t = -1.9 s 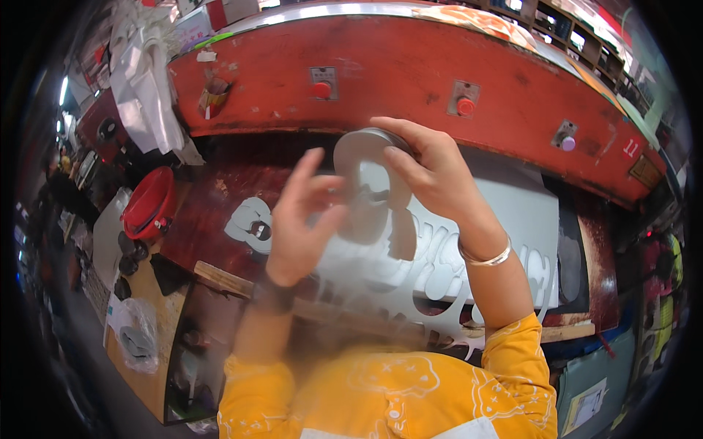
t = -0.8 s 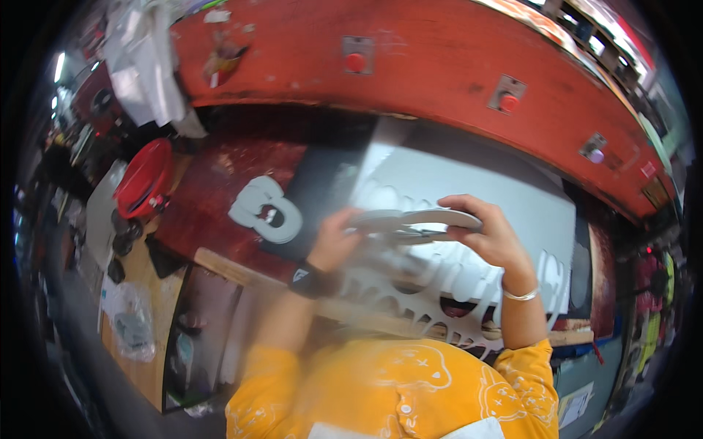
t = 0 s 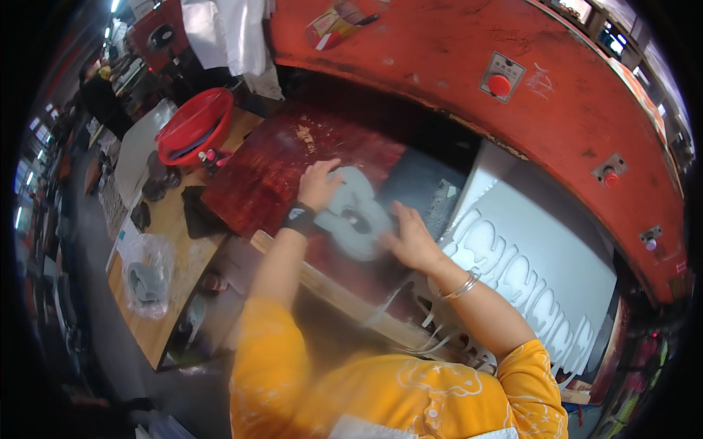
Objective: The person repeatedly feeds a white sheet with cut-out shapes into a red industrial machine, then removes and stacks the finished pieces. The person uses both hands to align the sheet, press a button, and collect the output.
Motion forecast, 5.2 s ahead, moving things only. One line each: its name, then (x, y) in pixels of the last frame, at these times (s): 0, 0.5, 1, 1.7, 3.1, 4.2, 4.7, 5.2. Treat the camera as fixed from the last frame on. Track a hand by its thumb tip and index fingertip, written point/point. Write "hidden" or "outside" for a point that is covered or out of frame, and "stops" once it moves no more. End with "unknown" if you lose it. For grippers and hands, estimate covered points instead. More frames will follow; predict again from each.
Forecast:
stack of grey U-shaped cut pieces: (354, 214) (359, 221) (350, 206) (341, 206) (309, 199) (325, 182) (311, 197) (311, 197)
left hand: (340, 176)/(337, 160) (354, 178)/(348, 170) (365, 190)/(331, 146) (359, 200)/(338, 183) (320, 179)/(300, 177) (323, 185)/(315, 178) (389, 263)/(381, 232) (398, 271)/(392, 236)
right hand: (380, 236)/(395, 207) (381, 231)/(396, 200) (392, 181)/(366, 160) (376, 172)/(370, 141) (341, 192)/(339, 164) (350, 180)/(357, 146) (570, 265)/(578, 242) (565, 364)/(580, 353)

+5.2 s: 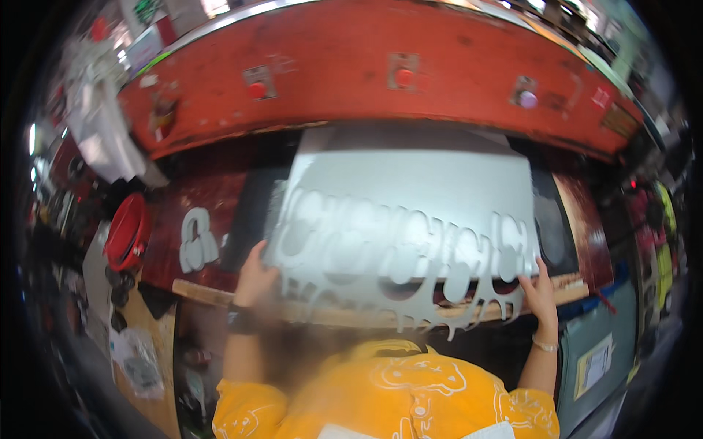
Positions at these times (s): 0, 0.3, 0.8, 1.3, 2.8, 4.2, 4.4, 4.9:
large white sheet with cut-outs: (404, 225) (406, 231) (406, 233) (411, 232) (376, 223) (381, 182) (386, 171) (378, 158)
dark grey cutting die: (551, 230) (551, 230) (551, 230) (549, 221) (312, 199) (318, 138) (318, 138) hidden
left hand: (277, 269)/(264, 245) (273, 224)/(266, 209) (273, 258)/(267, 240) (268, 258)/(266, 243) (301, 263)/(300, 246) (300, 235)/(299, 221) (302, 211)/(301, 200) (306, 178)/(304, 170)
right hand: (523, 279)/(538, 260) (528, 253)/(536, 240) (531, 226)/(532, 214) (533, 255)/(550, 231) (325, 210)/(338, 173) (428, 159)/(448, 143) (519, 110)/(549, 115) (477, 147)/(489, 139)

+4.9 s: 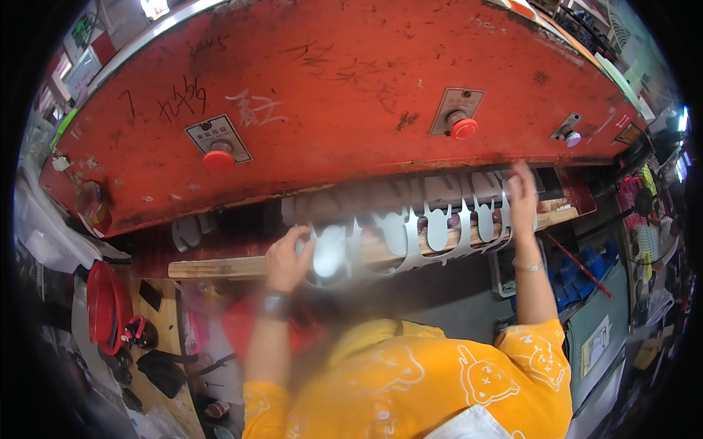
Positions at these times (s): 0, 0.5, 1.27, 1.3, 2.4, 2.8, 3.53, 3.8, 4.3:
large white sheet with cut-outs: (401, 214) (401, 214) (412, 218) (411, 218) (389, 262) stops
dark grey cutting die: hidden hidden hidden hidden (348, 226) (352, 246) (398, 248) (397, 249) (384, 214)
left hand: (311, 242)/(305, 231) (308, 243)/(303, 233) (311, 247)/(305, 237) (311, 247)/(306, 237) (345, 337)/(336, 324) (342, 349)/(335, 335) (330, 369)/(322, 356) (330, 368)/(323, 355) (313, 317)/(308, 307)
right hand: (509, 183)/(518, 168) (562, 114)/(584, 118) (448, 253)/(455, 238) (448, 253)/(455, 238) (351, 241)/(353, 200) (337, 240)/(340, 197) (380, 249)/(390, 203) (379, 250)/(391, 206) (537, 130)/(566, 131)

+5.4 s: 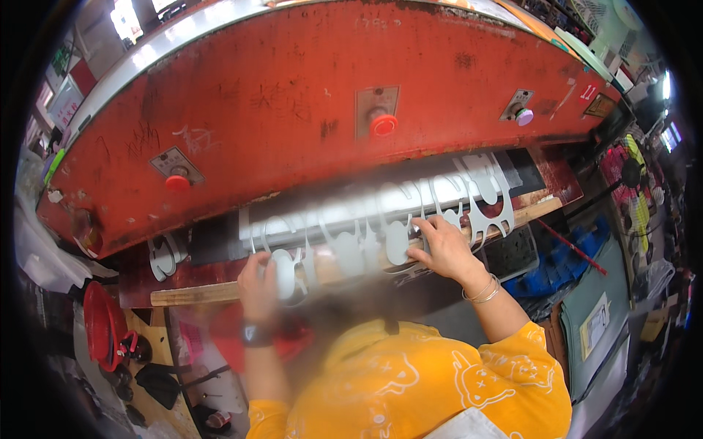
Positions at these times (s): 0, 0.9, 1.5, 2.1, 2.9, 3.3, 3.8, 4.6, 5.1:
dark grey cutting die: hidden (383, 228) (416, 208) hidden hidden (402, 184) (431, 216) (462, 202) (459, 210)
left hand: (271, 264)/(267, 257) (305, 364)/(300, 358) (303, 356)/(298, 350) (274, 267)/(270, 263) (267, 251)/(263, 246) (280, 291)/(276, 287) (300, 365)/(296, 361) (303, 367)/(299, 363) (299, 352)/(295, 348)
right hand: (414, 253)/(417, 222) (394, 277)/(390, 232) (411, 250)/(412, 217) (510, 93)/(538, 90) (433, 236)/(429, 226) (443, 230)/(444, 222) (436, 261)/(439, 221) (462, 229)/(468, 203) (532, 191)/(546, 176)

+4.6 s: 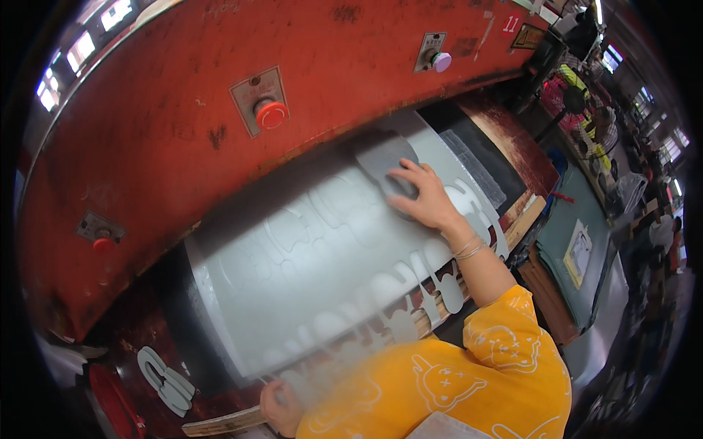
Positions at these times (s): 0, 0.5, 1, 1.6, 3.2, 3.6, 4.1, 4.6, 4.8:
dark grey cutting die: (390, 170) (390, 179) (390, 179) (390, 179) (402, 145) (410, 134) (378, 141) (377, 146) (376, 147)
left hand: (285, 386)/(280, 383) (277, 372)/(272, 369) (280, 360)/(275, 359) (276, 366)/(271, 363) (267, 362)/(259, 359) (267, 363)/(260, 360) (270, 366)/(263, 363) stops
right hand: (397, 197)/(396, 168) (461, 134)/(472, 115) (451, 198)/(458, 181) (465, 207)/(473, 187) (405, 163)/(398, 140) (411, 157)/(408, 128) (381, 171)/(376, 142) (379, 177)/(375, 147) (377, 179)/(375, 150)

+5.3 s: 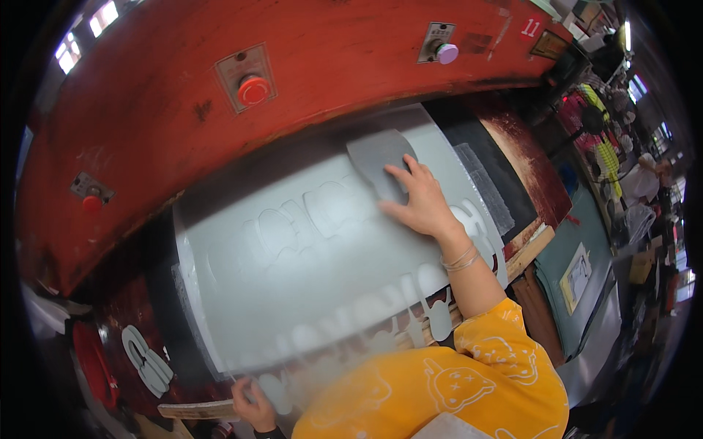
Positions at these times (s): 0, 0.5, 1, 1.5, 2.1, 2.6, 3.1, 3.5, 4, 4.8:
dark grey cutting die: (384, 167) (376, 153) (374, 152) (376, 157) (377, 160) (394, 187) hidden hidden hidden (407, 154)
right hand: (389, 202)/(393, 166) (378, 188)/(375, 154) (375, 183)/(374, 154) (384, 176)/(384, 154) (385, 200)/(382, 163) (474, 129)/(513, 105) (518, 199)/(538, 178) (496, 255)/(495, 254) (499, 249)/(499, 249) (411, 190)/(408, 156)

